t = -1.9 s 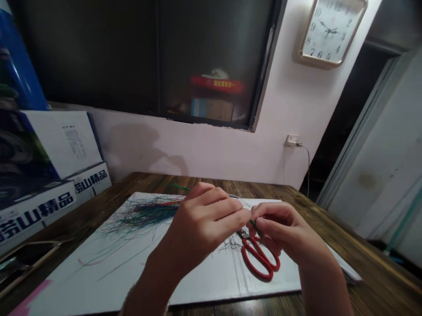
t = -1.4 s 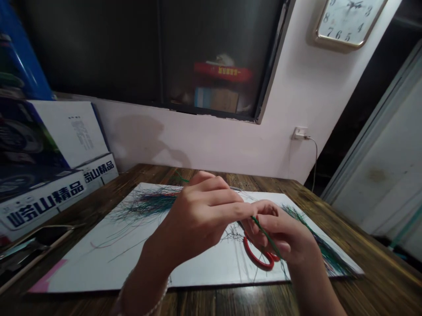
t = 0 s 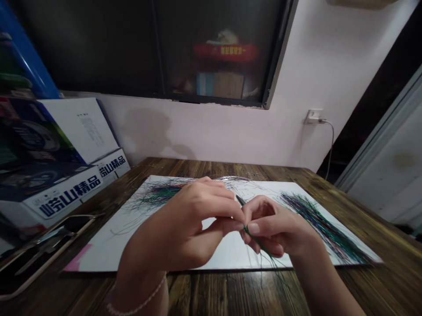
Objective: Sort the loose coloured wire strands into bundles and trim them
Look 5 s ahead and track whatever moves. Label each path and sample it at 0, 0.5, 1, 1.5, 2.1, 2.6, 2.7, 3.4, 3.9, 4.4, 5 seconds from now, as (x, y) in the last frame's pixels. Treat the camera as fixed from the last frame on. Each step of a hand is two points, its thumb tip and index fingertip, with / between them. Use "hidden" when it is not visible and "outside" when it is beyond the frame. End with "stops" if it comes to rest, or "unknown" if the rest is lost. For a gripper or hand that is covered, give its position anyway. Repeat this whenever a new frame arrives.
left hand: (238, 219)/(251, 239) (234, 227)/(246, 247) (231, 230)/(242, 249) (235, 229)/(245, 245) (238, 226)/(244, 243) (238, 226)/(245, 241) (238, 226)/(246, 239) (234, 228)/(246, 243) (234, 228)/(245, 245) (234, 230)/(244, 247) (231, 227)/(243, 243)
right hand: (250, 230)/(246, 237) (249, 232)/(248, 240) (248, 234)/(249, 238) (250, 231)/(250, 235) (251, 229)/(250, 235) (250, 227)/(250, 235) (250, 227)/(249, 234) (249, 230)/(251, 235) (246, 231)/(248, 238) (244, 236)/(246, 244) (249, 238)/(249, 243)

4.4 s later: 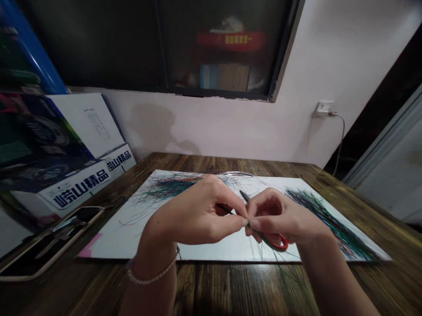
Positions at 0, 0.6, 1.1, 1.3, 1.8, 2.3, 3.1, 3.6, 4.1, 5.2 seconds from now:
green wire bundle: (249, 223) (248, 220) (249, 218) (252, 206) (264, 165) (287, 183) (283, 187) stops
left hand: (238, 222)/(248, 238) (235, 219)/(246, 235) (239, 218)/(243, 231) (245, 205)/(250, 217) (252, 170)/(262, 167) (273, 184)/(283, 183) (275, 191)/(282, 201) (275, 192)/(281, 204) (270, 192)/(276, 203) (274, 191)/(279, 203)
right hand: (248, 228)/(250, 236) (252, 231)/(253, 235) (251, 229)/(251, 232) (259, 220)/(252, 214) (295, 183)/(299, 151) (298, 187)/(294, 188) (288, 190)/(283, 194) (285, 190)/(283, 198) (286, 188)/(284, 195) (285, 188)/(286, 195)

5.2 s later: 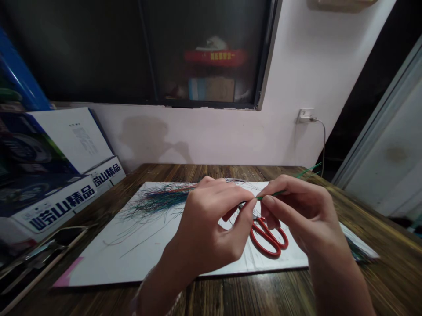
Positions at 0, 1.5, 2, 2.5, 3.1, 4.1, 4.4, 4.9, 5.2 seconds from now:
green wire bundle: (259, 198) (257, 201) (252, 203) (251, 199) (264, 198) (269, 200) stops
left hand: (252, 203)/(257, 214) (251, 206)/(258, 221) (246, 204)/(256, 225) (240, 204)/(248, 206) (247, 201)/(258, 204) (249, 216)/(265, 211) (254, 221)/(267, 210) stops
right hand: (261, 200)/(262, 207) (261, 202)/(257, 208) (258, 209)/(255, 212) (256, 206)/(254, 207) (269, 199)/(264, 204) (272, 207)/(269, 207) stops

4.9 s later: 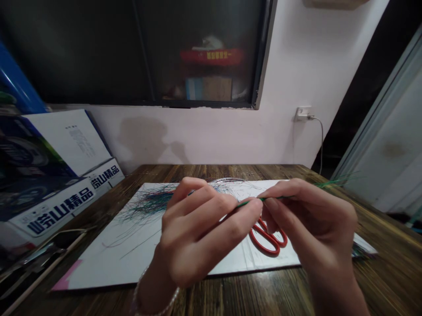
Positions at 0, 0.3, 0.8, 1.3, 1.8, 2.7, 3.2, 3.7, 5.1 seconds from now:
green wire bundle: (264, 198) (265, 200) (267, 200) (266, 201) (266, 201) (257, 192) (279, 186) (333, 185) (310, 178)
left hand: (250, 221)/(262, 211) (251, 221)/(263, 211) (250, 224)/(263, 211) (249, 205)/(259, 209) (256, 206)/(260, 206) (238, 198)/(244, 202) (236, 205)/(241, 196) (336, 159)/(325, 155) (304, 162)/(292, 152)
right hand: (267, 203)/(263, 206) (268, 205)/(265, 206) (268, 206)/(265, 208) (267, 211)/(267, 204) (268, 210)/(266, 203) (271, 193)/(259, 193) (293, 181)/(279, 185) (320, 178)/(346, 118) (346, 156)/(338, 145)

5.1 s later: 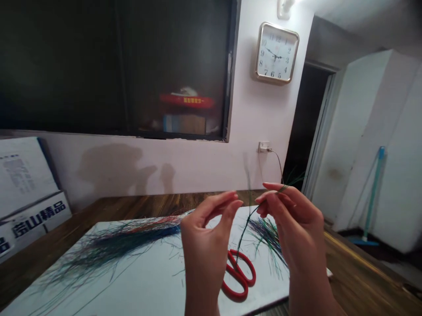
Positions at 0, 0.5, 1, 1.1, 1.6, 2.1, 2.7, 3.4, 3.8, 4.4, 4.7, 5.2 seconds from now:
green wire bundle: (249, 216) (246, 211) (248, 214) (247, 213) (261, 213) (254, 207) (260, 210) (261, 212) (261, 211) (257, 209) (254, 207) (254, 207)
left hand: (242, 203)/(235, 194) (250, 208)/(247, 197) (253, 214)/(253, 212) (251, 214)/(252, 215) (266, 215)/(267, 214) (258, 207)/(255, 207) (263, 211)/(264, 212) (266, 214)/(269, 215) (266, 213)/(266, 216) (262, 209)/(261, 212) (259, 206)/(257, 208) (259, 205)/(256, 211)
right hand: (269, 197)/(265, 188) (270, 196)/(260, 192) (286, 193)/(286, 189) (291, 191)/(288, 187) (305, 195)/(300, 186) (279, 191)/(284, 176) (272, 196)/(271, 185) (276, 193)/(275, 179) (277, 193)/(289, 189) (271, 195)/(278, 195) (269, 194)/(273, 194) (262, 198)/(273, 205)

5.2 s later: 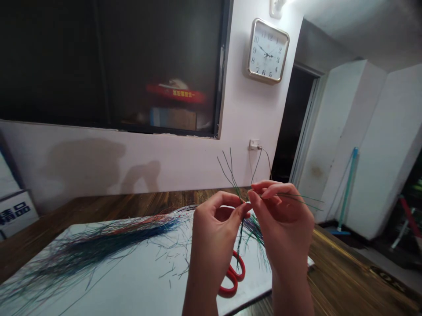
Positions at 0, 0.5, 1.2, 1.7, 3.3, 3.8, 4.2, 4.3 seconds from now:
left hand: (250, 201)/(246, 208) (249, 200)/(249, 205) (252, 205)/(253, 211) (255, 207)/(255, 214) (251, 200)/(245, 198) (254, 200)/(249, 199) (259, 201)/(252, 206) (259, 201)/(251, 206)
right hand: (252, 195)/(264, 201) (252, 196)/(259, 193) (255, 193)/(254, 190) (257, 194)/(254, 186) unknown

